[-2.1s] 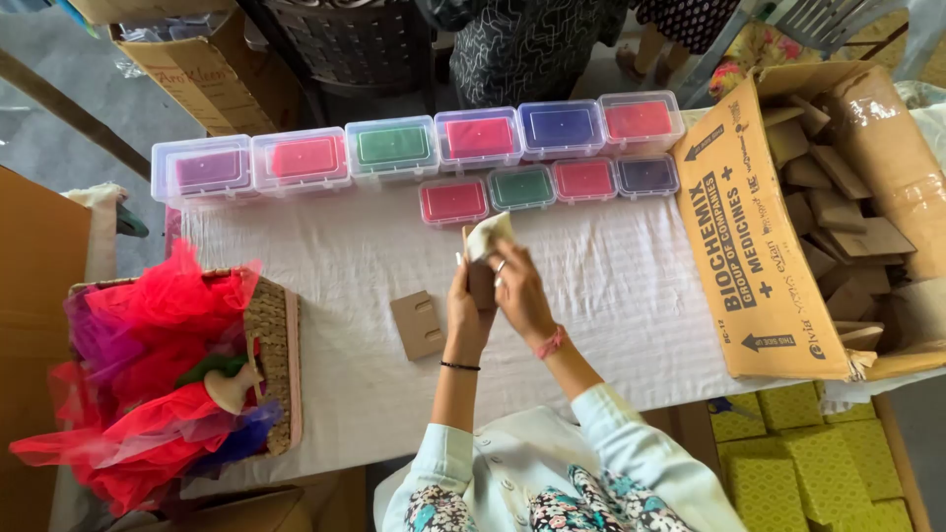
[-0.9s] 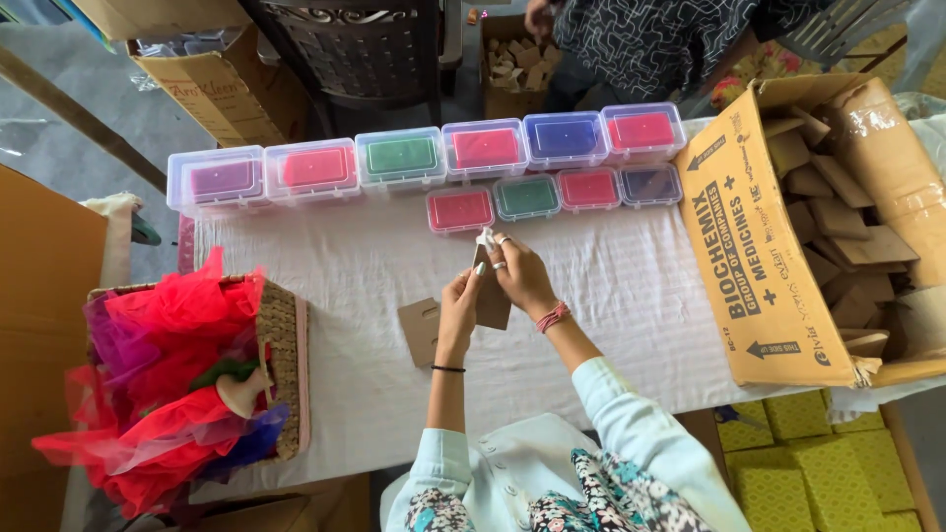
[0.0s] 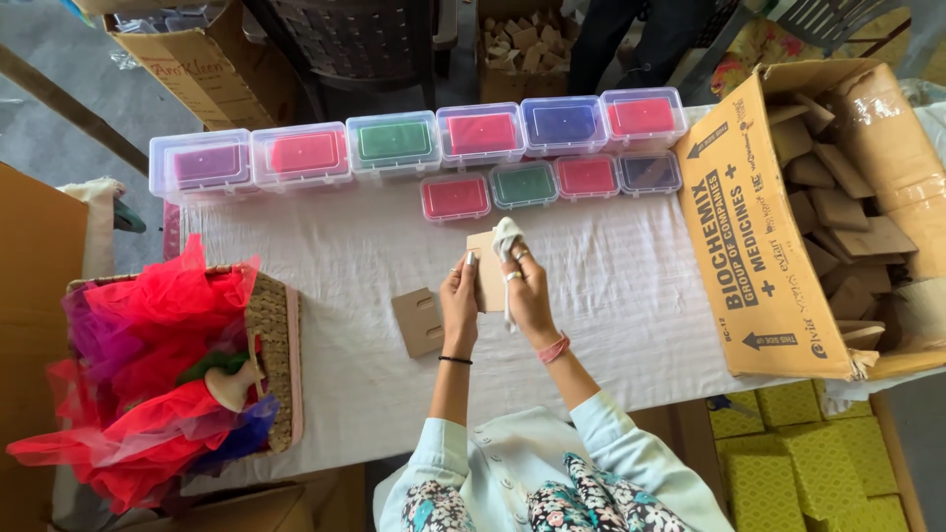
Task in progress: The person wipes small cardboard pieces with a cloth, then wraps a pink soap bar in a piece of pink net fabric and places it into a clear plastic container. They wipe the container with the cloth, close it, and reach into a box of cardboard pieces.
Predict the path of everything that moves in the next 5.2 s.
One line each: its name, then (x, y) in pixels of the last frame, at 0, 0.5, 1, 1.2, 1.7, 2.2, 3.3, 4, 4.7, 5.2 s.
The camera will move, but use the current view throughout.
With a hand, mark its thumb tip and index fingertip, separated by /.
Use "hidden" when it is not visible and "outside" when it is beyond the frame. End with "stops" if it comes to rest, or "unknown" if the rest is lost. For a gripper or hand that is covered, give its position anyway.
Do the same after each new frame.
white wiping cloth: (507, 236) (493, 233) (474, 228) (483, 233) (512, 235) (503, 223) (479, 289) (477, 299) (463, 276) (511, 257)
slotted brown cardboard piece: (488, 270) (477, 264) (479, 277) (488, 293) (489, 277) (483, 271) (466, 279) (466, 277) (473, 260) (490, 276)
left hand: (467, 259)/(477, 249) (463, 257)/(490, 246) (459, 261)/(484, 246) (470, 265)/(488, 256) (464, 260)/(485, 269) (467, 260)/(488, 264) (424, 260)/(453, 249) (440, 267)/(454, 251) (439, 263)/(460, 241) (471, 268)/(451, 245)
right hand: (507, 260)/(499, 246) (496, 265)/(490, 243) (484, 248)/(479, 231) (490, 248)/(491, 234) (511, 257)/(509, 242) (494, 249)/(499, 223) (491, 310)/(485, 295) (495, 318)/(480, 307) (473, 304)/(463, 280) (512, 271)/(512, 252)

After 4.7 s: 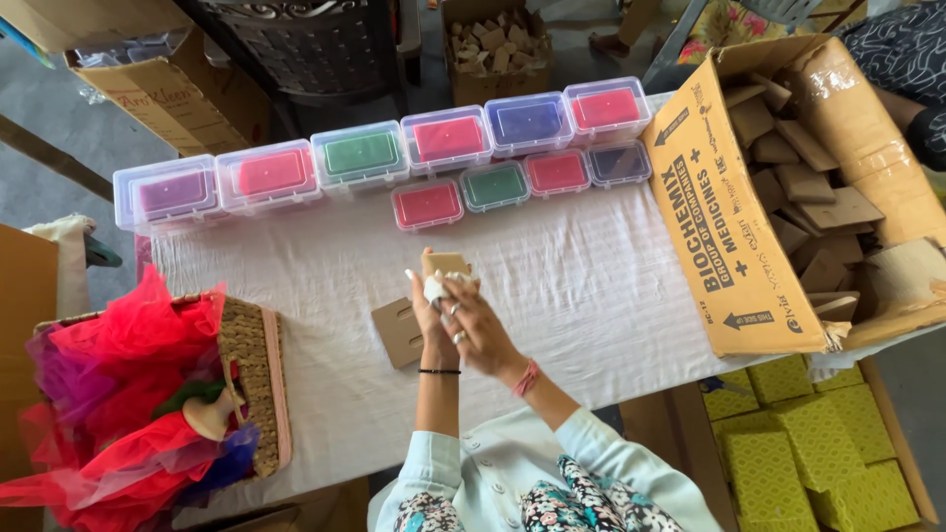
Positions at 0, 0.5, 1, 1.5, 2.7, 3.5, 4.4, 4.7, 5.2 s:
white wiping cloth: (438, 287) (484, 263) (482, 263) (452, 290) (470, 240) (464, 268) (478, 257) (510, 264) (468, 250)
slotted brown cardboard piece: (448, 269) (465, 284) (469, 286) (441, 269) (453, 277) (447, 263) (483, 311) (471, 283) (458, 256)
left hand: (413, 276)/(433, 251) (446, 277)/(425, 256) (449, 278)/(441, 257) (423, 269)/(455, 257) (426, 269)/(450, 268) (429, 266)/(461, 253) (479, 274)/(485, 276) (453, 264)/(464, 266) (455, 269)/(477, 254)
right hand: (449, 314)/(438, 290) (486, 278)/(485, 258) (486, 282)/(481, 265) (474, 316)/(459, 288) (474, 274)/(470, 244) (466, 303)/(463, 269) (489, 257)/(485, 249) (527, 240)/(513, 236) (481, 293)/(466, 260)

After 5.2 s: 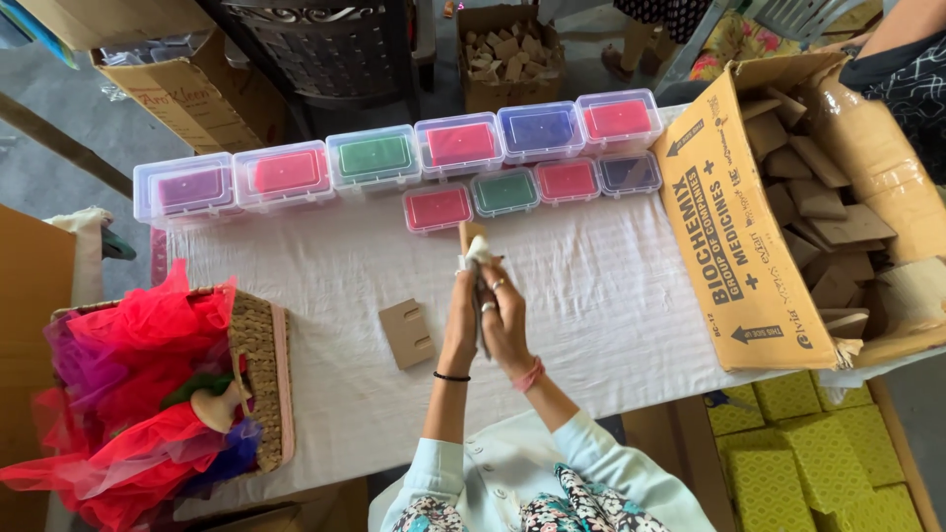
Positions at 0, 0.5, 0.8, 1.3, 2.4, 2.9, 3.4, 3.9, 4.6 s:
white wiping cloth: (479, 253) (482, 239) (457, 264) (475, 247) (447, 274) (460, 244) (465, 245) (484, 269) (483, 252)
slotted brown cardboard piece: (469, 259) (469, 267) (469, 251) (459, 274) (447, 259) (454, 279) (457, 278) (461, 269) (467, 281)
left hand: (465, 271)/(486, 257) (456, 268)/(480, 255) (443, 270)/(477, 250) (446, 269)/(468, 258) (428, 269)/(456, 258) (438, 269)/(460, 259) (443, 270)/(464, 259) (438, 265)/(445, 257) (454, 275)/(475, 264)
right hand: (490, 296)/(477, 262) (492, 271)/(484, 244) (471, 300)/(457, 270) (485, 278)/(477, 249) (459, 303)/(447, 277) (467, 275)/(456, 253) (477, 281)/(466, 251) (491, 288)/(488, 268) (493, 281)/(483, 256)

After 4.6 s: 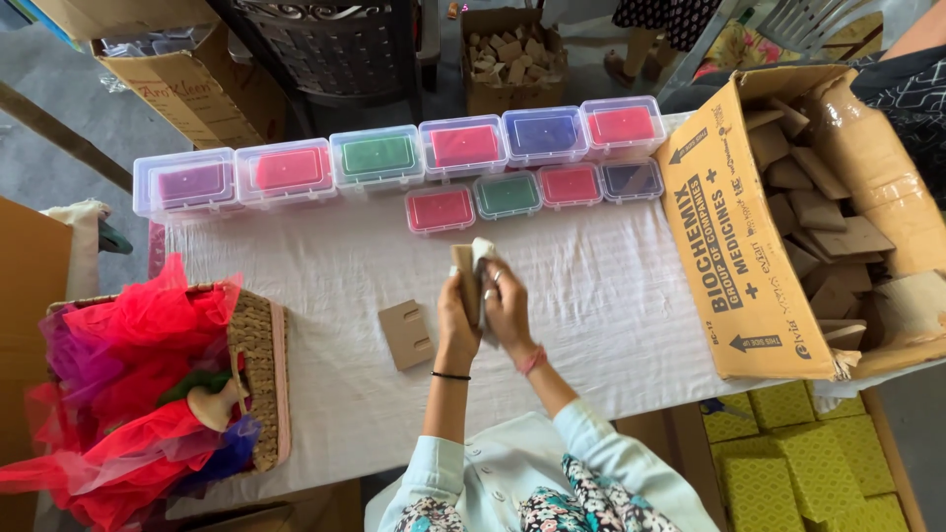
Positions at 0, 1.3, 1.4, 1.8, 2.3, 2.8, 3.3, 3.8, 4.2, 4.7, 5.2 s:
white wiping cloth: (483, 253) (458, 293) (445, 309) (444, 313) (471, 294) (492, 240) (457, 265) (477, 292) (492, 251) (546, 299) (468, 274)
slotted brown cardboard piece: (466, 281) (435, 281) (438, 283) (440, 283) (447, 283) (470, 272) (465, 251) (452, 265) (466, 272) (538, 277) (541, 287)
slotted brown cardboard piece: (406, 334) (406, 334) (406, 334) (406, 334) (406, 334) (406, 334) (406, 334) (406, 334) (406, 334) (405, 325) (456, 277)
left hand: (453, 275)/(474, 265) (408, 282)/(434, 272) (406, 282)/(443, 264) (411, 280)/(443, 260) (437, 283)/(426, 270) (452, 276)/(473, 262) (446, 275)/(466, 262) (429, 275)/(460, 259) (439, 278)/(456, 266) (441, 325)/(391, 308) (454, 285)/(469, 270)
right hand: (493, 282)/(483, 257) (472, 316)/(461, 295) (461, 332)/(446, 310) (466, 337)/(445, 312) (482, 304)/(468, 296) (490, 252)/(495, 226) (470, 289)/(461, 263) (472, 324)/(455, 307) (486, 266)/(485, 258) (554, 287)/(556, 271) (462, 299)/(462, 269)

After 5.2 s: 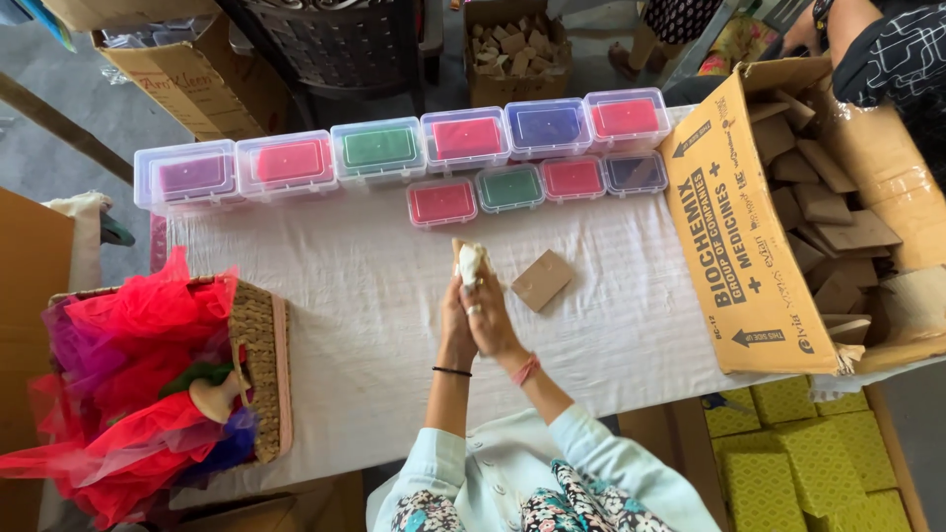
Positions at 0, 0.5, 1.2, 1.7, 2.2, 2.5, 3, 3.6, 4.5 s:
white wiping cloth: (471, 265) (466, 247) (447, 277) (493, 221) (470, 269) (495, 237) (485, 234) (469, 270) (461, 279)
slotted brown cardboard piece: (460, 266) (461, 279) (452, 257) (477, 273) (451, 260) (481, 264) (479, 274) (457, 256) (454, 248)
left hand: (457, 276)/(473, 261) (447, 271)/(468, 255) (434, 273)/(460, 259) (453, 268)/(460, 251) (424, 266)/(424, 255) (462, 266)/(464, 249) (464, 264)/(481, 253) (436, 263)/(456, 249) (429, 260)/(457, 246)
right hand: (465, 289)/(465, 259) (471, 267)/(465, 254) (458, 316)/(445, 283) (499, 228)/(487, 226) (482, 291)/(473, 273) (497, 254)/(486, 239) (482, 257)/(483, 233) (476, 303)/(470, 275) (468, 308)/(467, 285)

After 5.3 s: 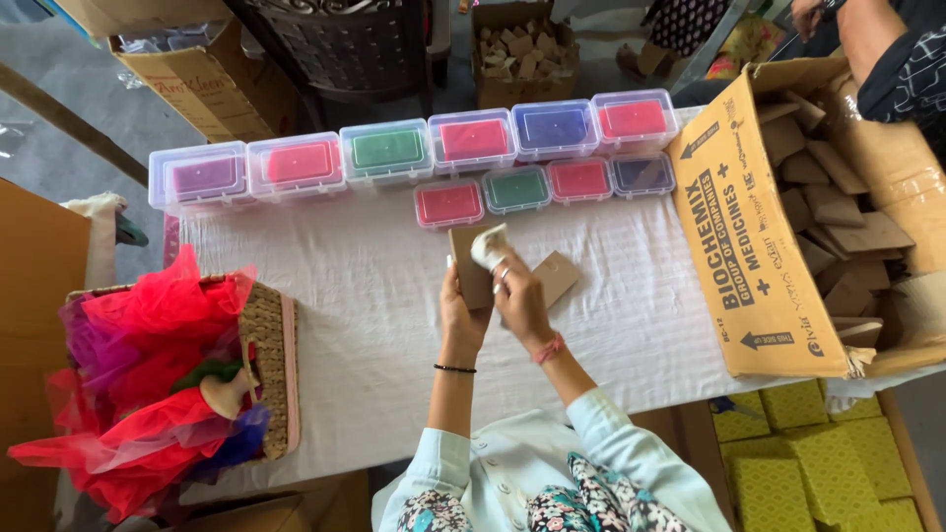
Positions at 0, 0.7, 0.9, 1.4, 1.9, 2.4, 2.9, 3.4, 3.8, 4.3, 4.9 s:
white wiping cloth: (488, 247) (480, 280) (469, 270) (478, 241) (477, 239) (464, 303) (468, 263) (486, 248) (495, 242) (484, 300) (566, 351)
slotted brown cardboard piece: (471, 266) (455, 265) (465, 252) (473, 279) (468, 283) (448, 267) (469, 256) (467, 259) (475, 259) (448, 262) (487, 289)
left hand: (453, 264)/(478, 256) (427, 271)/(454, 254) (444, 272)/(477, 261) (450, 270)/(484, 261) (446, 270)/(472, 260) (442, 271)/(422, 252) (442, 265)/(478, 255) (458, 267)/(476, 252) (475, 270)/(487, 258) (439, 275)/(447, 264) (481, 295)/(469, 284)
right hand: (501, 275)/(489, 259) (498, 306)/(483, 284) (481, 306)/(475, 303) (478, 271)/(475, 264) (470, 260)/(472, 232) (472, 296)/(466, 275) (470, 284)/(470, 242) (490, 262)/(492, 232) (494, 251)/(494, 219) (492, 297)/(490, 310) (585, 329)/(586, 330)

